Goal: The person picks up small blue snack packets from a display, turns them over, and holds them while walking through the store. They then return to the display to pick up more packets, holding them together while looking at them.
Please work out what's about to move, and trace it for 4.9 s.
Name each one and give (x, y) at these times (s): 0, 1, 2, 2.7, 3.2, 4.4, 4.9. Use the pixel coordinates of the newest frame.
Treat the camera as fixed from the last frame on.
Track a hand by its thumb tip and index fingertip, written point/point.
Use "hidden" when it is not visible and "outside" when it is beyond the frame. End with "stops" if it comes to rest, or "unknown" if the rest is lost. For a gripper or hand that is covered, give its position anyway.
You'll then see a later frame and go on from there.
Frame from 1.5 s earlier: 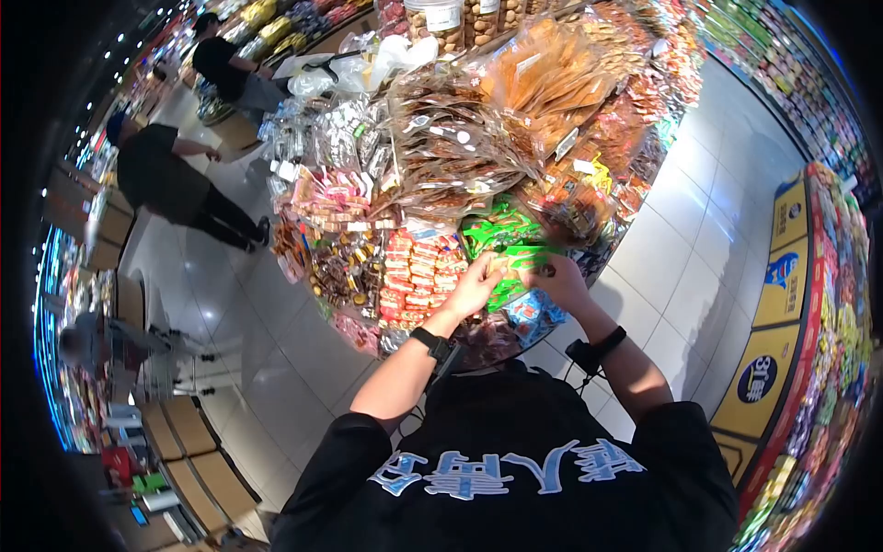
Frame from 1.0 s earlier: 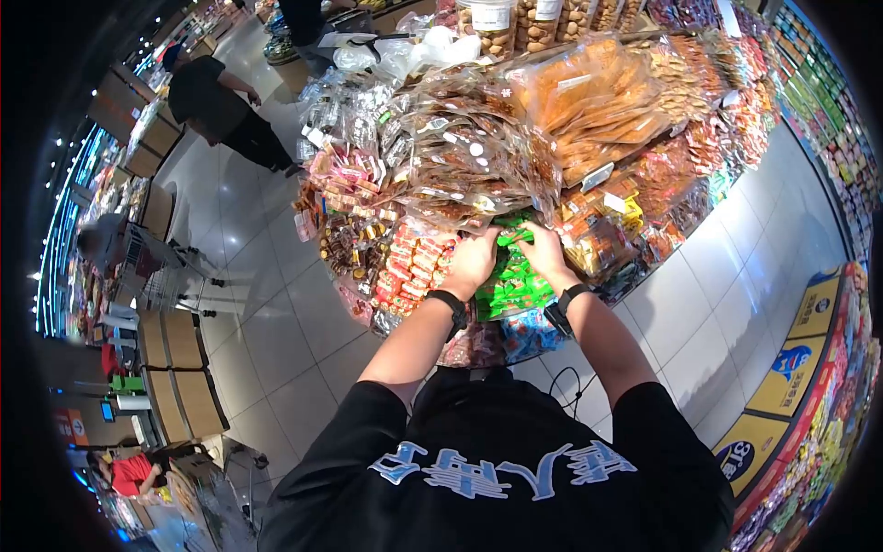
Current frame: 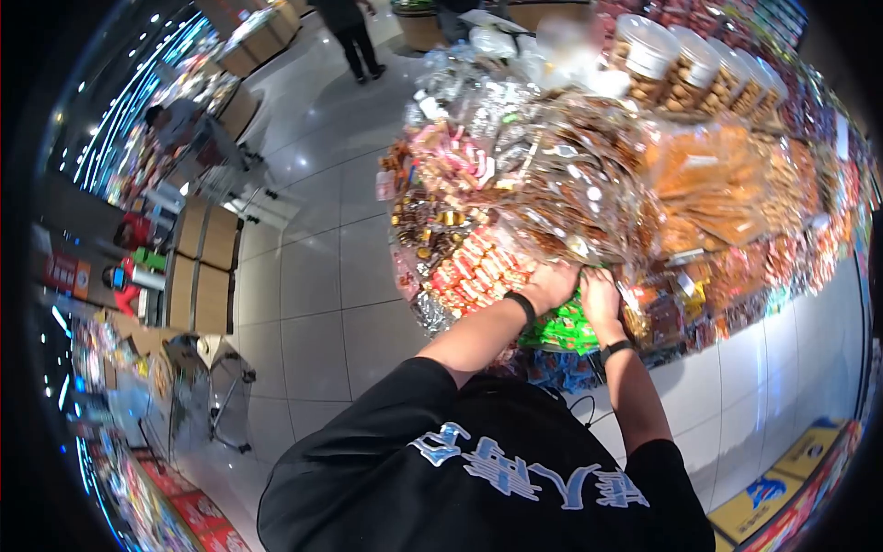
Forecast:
green snack packet with clear window: hidden hidden hidden hidden hidden (356, 153) (295, 275)
green snack packet with clear window: hidden hidden hidden hidden hidden (338, 178) (274, 295)
left hand: (576, 280)/(572, 270) (562, 292)/(572, 265) (363, 284)/(371, 275) (350, 195)/(353, 189) (391, 145)/(403, 131) (350, 154)/(351, 162) (294, 274)/(303, 277)
right hand: (583, 280)/(586, 270) (586, 294)/(592, 277) (402, 288)/(400, 277) (395, 187)/(400, 177) (432, 163)/(444, 156) (343, 175)/(345, 175) (275, 295)/(281, 296)

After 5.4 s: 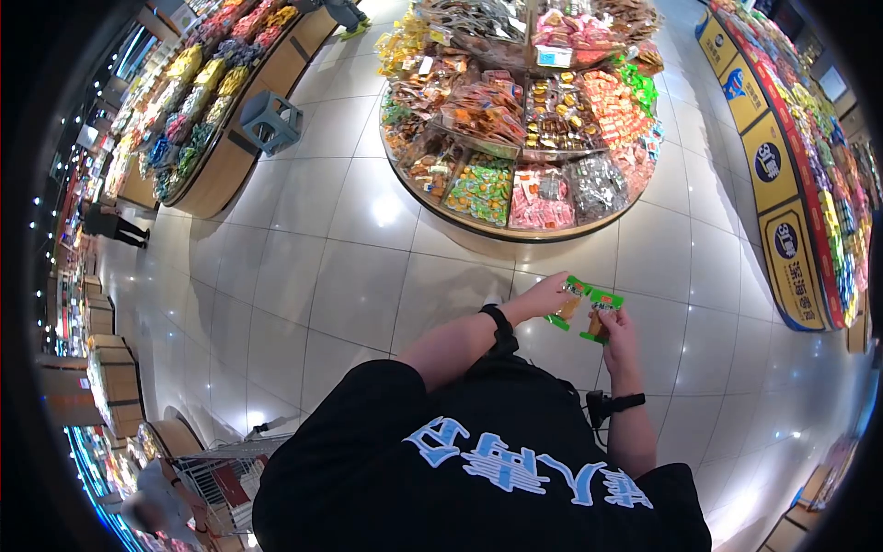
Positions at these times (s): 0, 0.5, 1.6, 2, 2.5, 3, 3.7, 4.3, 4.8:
green snack packet with clear window: (567, 302) (571, 239) (731, 206) (700, 104) hidden hidden hidden hidden hidden
green snack packet with clear window: (599, 316) (584, 242) (746, 205) (717, 127) hidden hidden hidden hidden hidden
left hand: (572, 298)/(577, 285) (570, 236)/(576, 225) (732, 200)/(732, 200) (700, 106)/(697, 102) (627, 67)/(621, 62) (639, 70)/(624, 55) (821, 110)/(818, 101) (839, 131)/(838, 125) (841, 126)/(839, 122)
right hand: (602, 312)/(602, 303) (587, 241)/(588, 231) (749, 204)/(747, 200) (719, 128)/(717, 125) (638, 54)/(631, 51) (639, 63)/(625, 51) (716, 133)/(706, 121) (741, 148)/(732, 136) (759, 149)/(751, 138)

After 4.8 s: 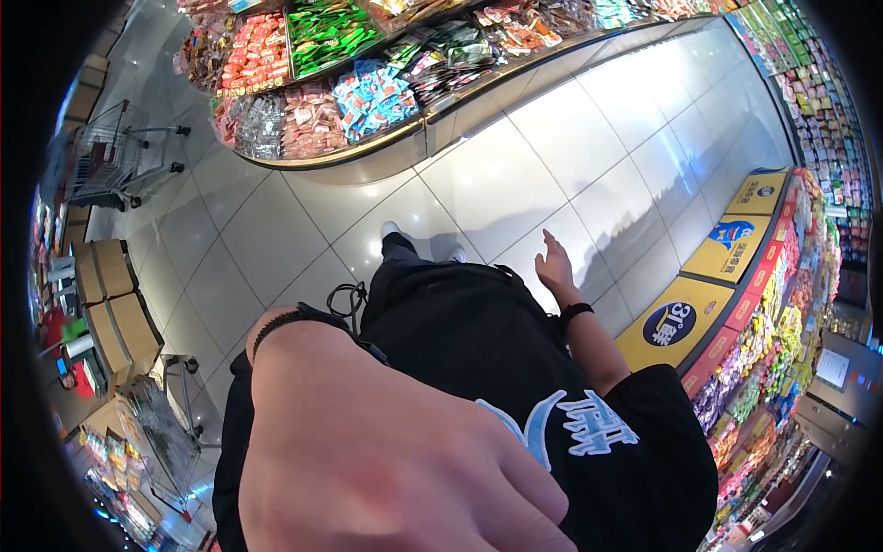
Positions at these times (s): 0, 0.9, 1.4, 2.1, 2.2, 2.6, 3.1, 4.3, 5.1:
bunch of small blue snack packets: hidden hidden hidden hidden hidden hidden (305, 80) (300, 51) (228, 111)
left hand: outside (301, 114)/(297, 107) (306, 137)/(307, 140) (304, 158)/(304, 159) (302, 155)/(302, 156) (299, 157)/(299, 157) (302, 88)/(307, 92) (286, 51)/(296, 53) (222, 105)/(226, 104)
right hand: (541, 254)/(547, 229) (427, 111)/(424, 94) (382, 100)/(383, 89) (356, 98)/(387, 81) (353, 95)/(383, 82) (354, 95)/(385, 87) (336, 82)/(343, 56) (319, 47)/(322, 14) (357, 89)/(359, 97)

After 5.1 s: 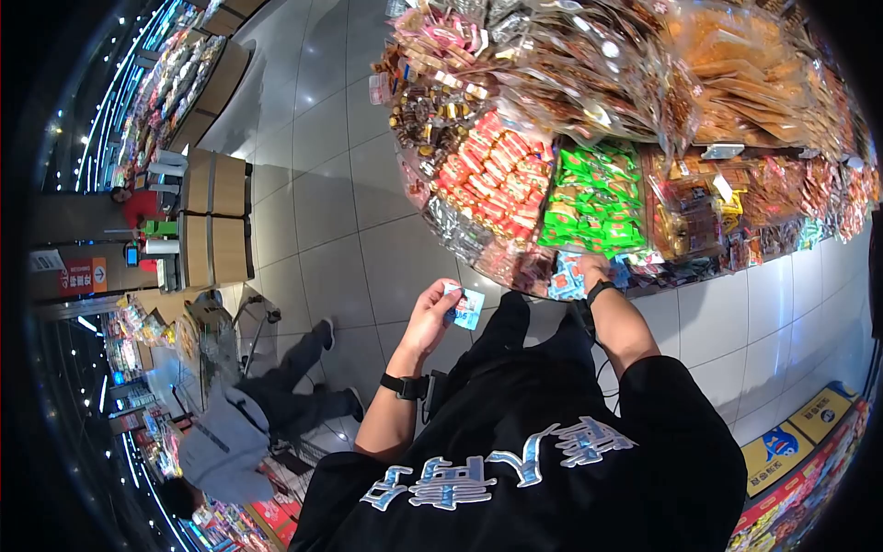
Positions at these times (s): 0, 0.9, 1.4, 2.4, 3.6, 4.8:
bunch of small blue snack packets: (465, 308) (582, 246) (647, 268) (637, 297) (539, 238) (475, 259)
left hand: (456, 291)/(462, 290) (576, 209)/(598, 228) (637, 278)/(636, 258) (623, 281)/(638, 271) (548, 239)/(555, 207) (476, 252)/(484, 227)
right hand: (582, 255)/(579, 262) (613, 279)/(619, 270) (659, 294)/(684, 256) (664, 279)/(662, 264) (595, 228)/(590, 218) (604, 260)/(606, 265)

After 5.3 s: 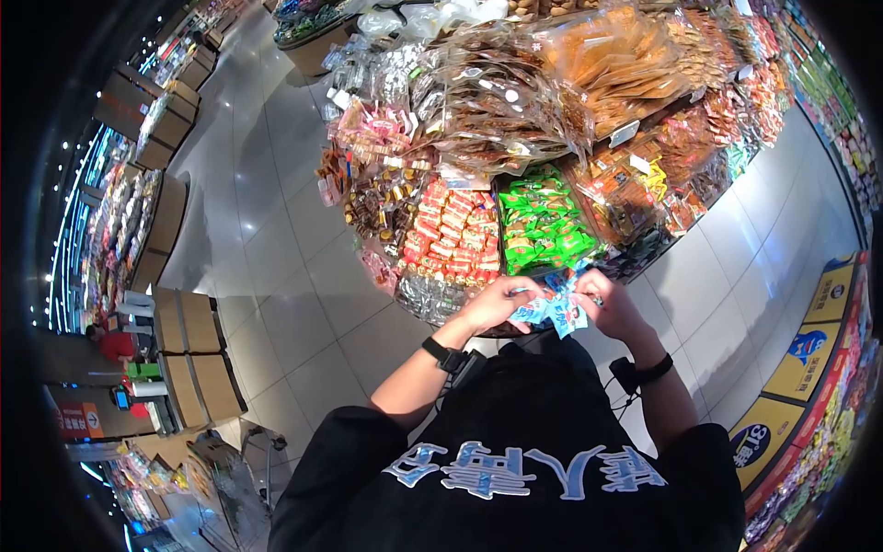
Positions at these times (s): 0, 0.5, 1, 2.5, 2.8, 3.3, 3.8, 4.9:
bunch of small blue snack packets: (535, 308) (572, 291) (663, 272) (457, 337) (458, 326) (512, 290) (597, 241) (617, 242)
left hand: (537, 294)/(545, 299) (559, 276)/(567, 277) (660, 268)/(662, 260) (456, 327)/(456, 328) (458, 317)/(460, 315) (516, 280)/(522, 272) (575, 220)/(589, 220) (632, 251)/(622, 231)
right hand: (575, 297)/(582, 291) (577, 242)/(569, 239) (684, 254)/(674, 251) (564, 298)/(573, 301) (549, 308)/(549, 311) (569, 281)/(566, 275) (628, 251)/(631, 245) (635, 238)/(640, 226)

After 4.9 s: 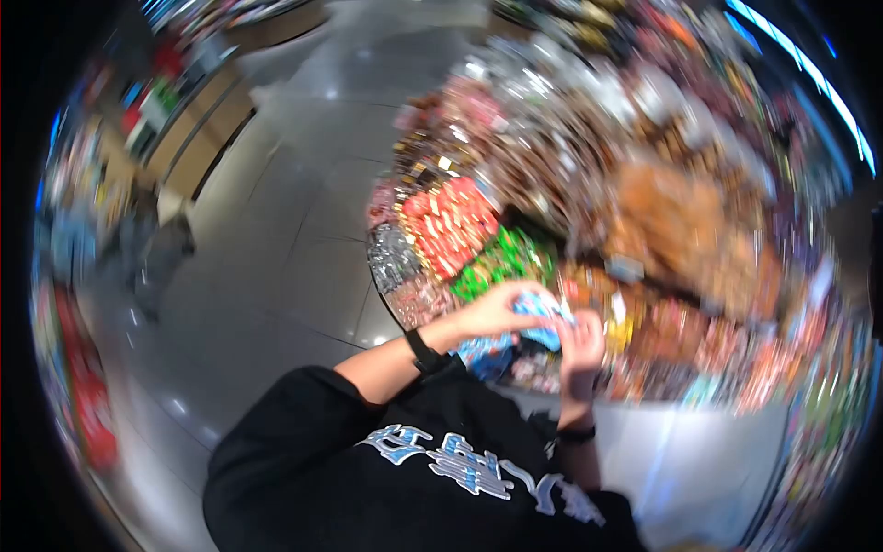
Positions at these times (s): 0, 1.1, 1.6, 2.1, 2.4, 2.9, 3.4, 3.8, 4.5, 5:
bunch of small blue snack packets: (542, 315) (499, 301) (465, 306) (438, 233) (437, 231) (440, 230) (444, 232) (444, 231) (444, 231) hidden
small red snack packet: hidden hidden hidden hidden hidden hidden hidden (427, 234) (502, 350) (659, 505)
left hand: (545, 326)/(553, 309) (493, 285)/(494, 280) (463, 271)/(453, 275) (421, 226)/(434, 235) (422, 225)/(430, 230) (427, 221)/(434, 226) (430, 220)/(436, 222) (430, 227)/(438, 238) (513, 343)/(514, 351) (665, 504)/(660, 507)
right hand: (557, 323)/(569, 318) (485, 310)/(495, 278) (461, 286)/(464, 280) (429, 226)/(448, 211) (429, 233)/(447, 210) (432, 241)/(451, 219) (492, 321)/(507, 311) (498, 359)/(515, 352) (497, 481)/(501, 484) (527, 549)/(523, 549)

